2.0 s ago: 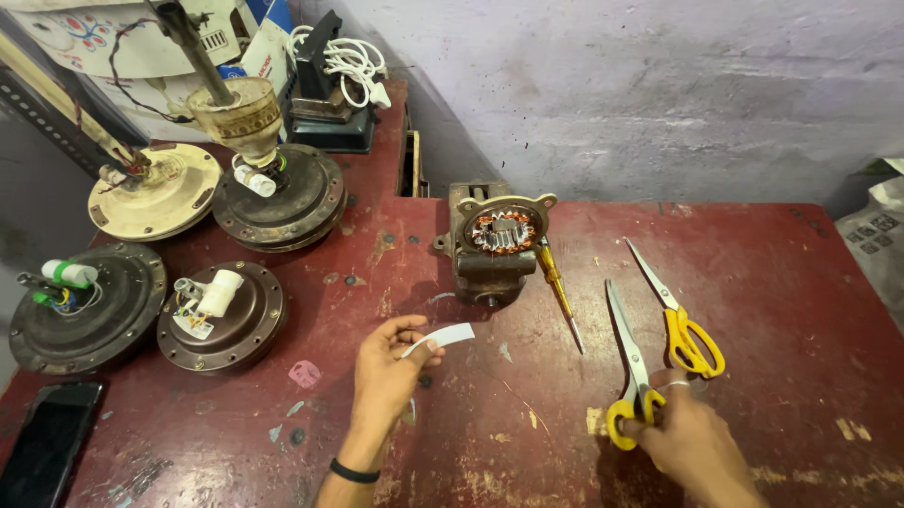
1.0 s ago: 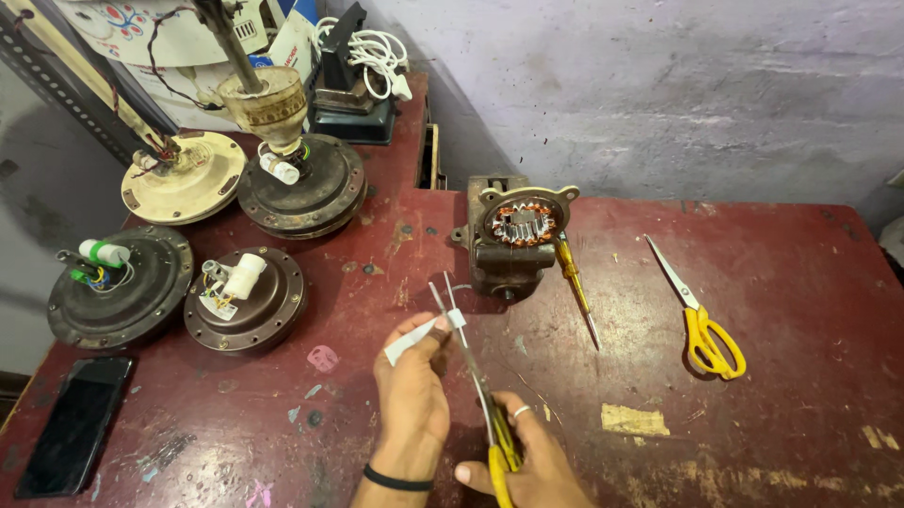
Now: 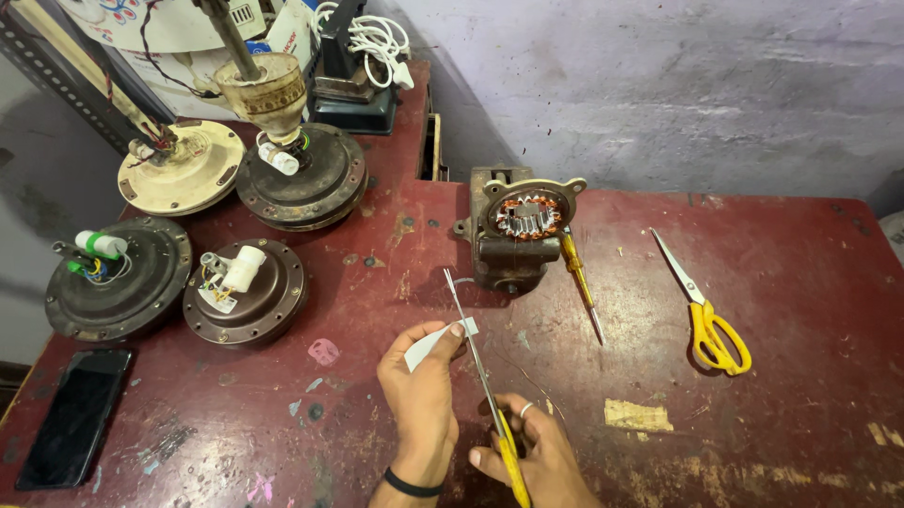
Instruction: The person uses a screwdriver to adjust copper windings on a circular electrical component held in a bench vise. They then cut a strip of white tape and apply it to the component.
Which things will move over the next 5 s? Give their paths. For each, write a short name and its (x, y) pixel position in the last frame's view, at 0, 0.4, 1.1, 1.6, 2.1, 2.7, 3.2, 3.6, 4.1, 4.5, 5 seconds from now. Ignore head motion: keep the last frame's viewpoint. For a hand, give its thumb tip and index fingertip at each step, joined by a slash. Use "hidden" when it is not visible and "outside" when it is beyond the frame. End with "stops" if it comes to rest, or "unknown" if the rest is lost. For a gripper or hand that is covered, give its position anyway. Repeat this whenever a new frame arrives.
large yellow-handled scissors: (484, 384) (483, 386) (679, 365) (659, 371) stops
small white tape piece: hidden hidden hidden hidden (535, 326) (541, 333) (538, 331) (533, 333) (547, 238) (538, 225) (537, 224)
left hand: (452, 331)/(445, 326) (454, 339)/(445, 335) (487, 306)/(486, 290) (487, 301)/(484, 300) (529, 327)/(529, 320) (538, 332)/(540, 318) (523, 326)/(530, 320) (520, 330)/(522, 323) (469, 245)/(448, 197) (452, 256)/(439, 217) (452, 255)/(439, 217)
right hand: (472, 458)/(482, 410) (474, 457)/(487, 419) (675, 411)/(687, 349) (646, 395)/(673, 388) (544, 345)/(544, 323) (547, 349)/(548, 332) (548, 339)/(548, 324) (538, 339)/(535, 328) (543, 247)/(550, 240) (541, 233)/(547, 227) (539, 229)/(546, 227)

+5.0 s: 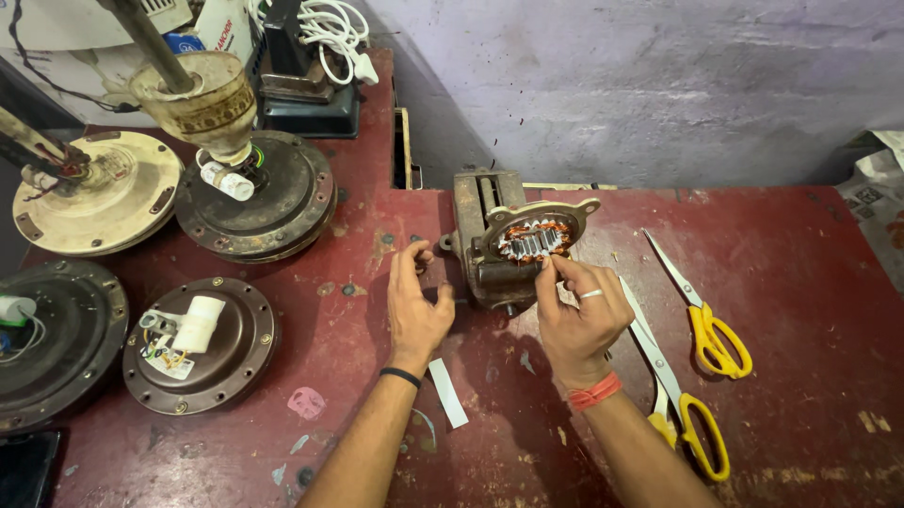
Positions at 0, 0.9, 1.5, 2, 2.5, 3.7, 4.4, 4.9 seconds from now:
yellow-handled screwdriver: (610, 323) (610, 323) (610, 323) (610, 323) (610, 323) (610, 323) (610, 323) (627, 305)
left hand: (445, 286)/(427, 245) (443, 283)/(427, 246) (442, 284)/(427, 247) (443, 283)/(427, 248) (442, 282)/(425, 247) (442, 284)/(427, 249) (447, 301)/(442, 283) (463, 324)/(452, 303)
right hand: (548, 261)/(556, 260) (549, 261)/(564, 262) (546, 256)/(593, 218) (551, 257)/(568, 235) (548, 253)/(560, 241) (554, 254)/(557, 220) (598, 318)/(616, 295) (582, 301)/(582, 294)

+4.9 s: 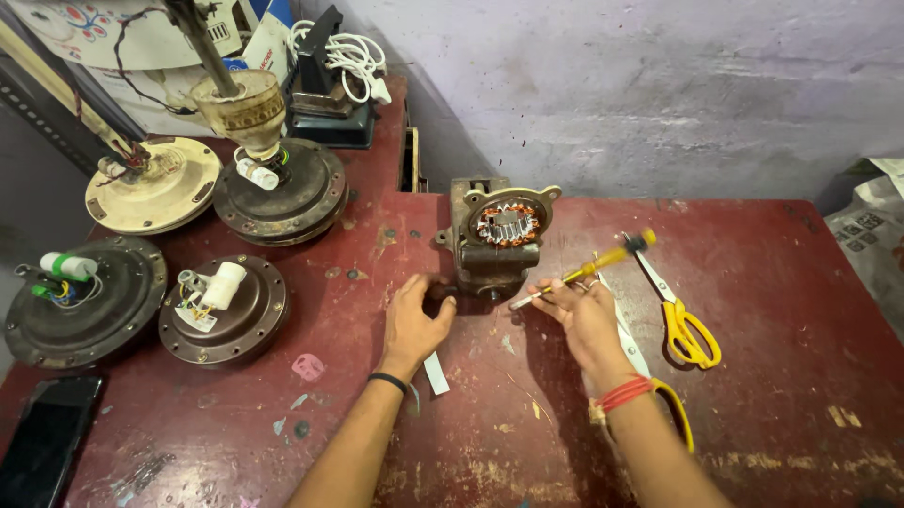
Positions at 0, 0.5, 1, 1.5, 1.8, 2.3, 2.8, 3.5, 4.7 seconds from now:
yellow-handled screwdriver: (582, 272) (578, 283) (575, 280) (561, 271) (562, 265) (557, 265) (554, 265) (552, 255) (552, 342)
left hand: (449, 298)/(440, 281) (471, 299)/(440, 243) (481, 299)/(454, 251) (478, 290)/(443, 238) (503, 269)/(468, 217) (503, 272)/(461, 217) (503, 273)/(458, 217) (504, 271)/(469, 213) (522, 303)/(495, 306)
right hand: (558, 285)/(559, 279) (553, 286)/(560, 282) (540, 284)/(552, 282) (537, 270)/(549, 261) (529, 254)/(553, 256) (528, 249)/(553, 257) (523, 249)/(544, 258) (541, 249)/(548, 258) (596, 337)/(603, 334)

